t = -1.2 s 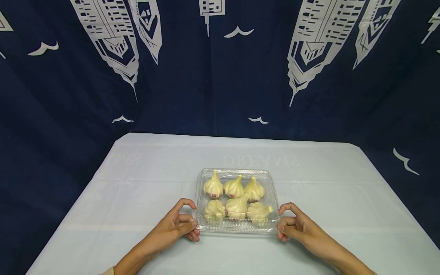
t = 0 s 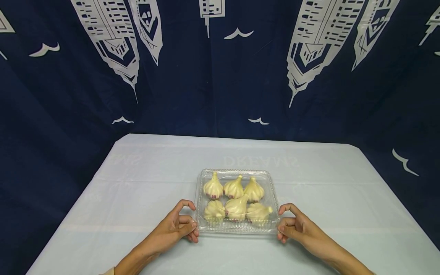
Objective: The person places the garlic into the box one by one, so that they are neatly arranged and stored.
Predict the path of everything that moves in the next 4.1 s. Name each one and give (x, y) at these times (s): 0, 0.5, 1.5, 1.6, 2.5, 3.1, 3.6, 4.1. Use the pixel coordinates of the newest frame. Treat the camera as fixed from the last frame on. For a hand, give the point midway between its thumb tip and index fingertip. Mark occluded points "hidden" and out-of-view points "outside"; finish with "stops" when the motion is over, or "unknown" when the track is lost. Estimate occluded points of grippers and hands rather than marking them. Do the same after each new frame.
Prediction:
right hand: (285, 221) (284, 220) (284, 221) (284, 221) (284, 221) (286, 221) (281, 228) (283, 232)

